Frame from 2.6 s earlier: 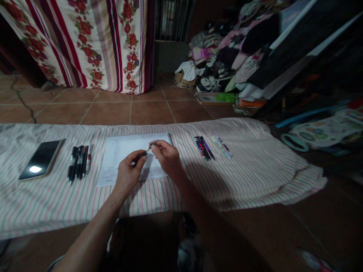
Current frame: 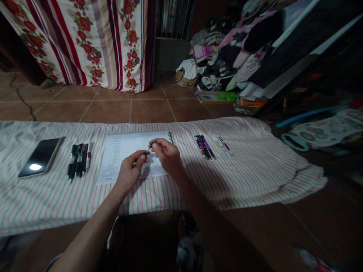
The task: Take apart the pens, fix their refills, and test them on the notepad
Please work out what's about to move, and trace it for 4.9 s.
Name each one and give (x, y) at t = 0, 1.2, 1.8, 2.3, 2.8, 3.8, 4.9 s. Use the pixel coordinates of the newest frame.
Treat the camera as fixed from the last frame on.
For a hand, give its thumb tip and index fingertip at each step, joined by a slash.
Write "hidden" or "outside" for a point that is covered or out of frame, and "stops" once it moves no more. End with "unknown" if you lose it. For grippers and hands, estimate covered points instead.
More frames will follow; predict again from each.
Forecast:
left hand: (147, 156)/(150, 155) (146, 156)/(145, 154) (147, 156)/(146, 154) (146, 157)/(142, 156) (147, 156)/(144, 155) (145, 155)/(148, 156) (148, 157)/(145, 155)

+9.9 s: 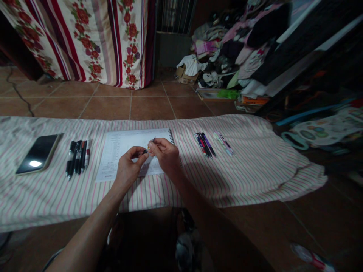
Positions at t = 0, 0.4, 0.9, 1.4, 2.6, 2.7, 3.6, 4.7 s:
black pen upper barrel: hidden hidden hidden hidden (161, 145) (160, 145) (169, 138) (166, 136)
left hand: (149, 154)/(146, 153) (148, 155)/(145, 153) (148, 155)/(145, 154) (149, 154)/(147, 153) (145, 152)/(143, 150) (144, 151)/(143, 150) (151, 158)/(150, 157) (153, 159)/(153, 159)
right hand: (150, 144)/(150, 145) (148, 145)/(148, 146) (148, 146)/(146, 146) (149, 144)/(146, 145) (158, 148)/(160, 145) (158, 148)/(160, 145) (169, 135)/(170, 137) (167, 135)/(166, 133)

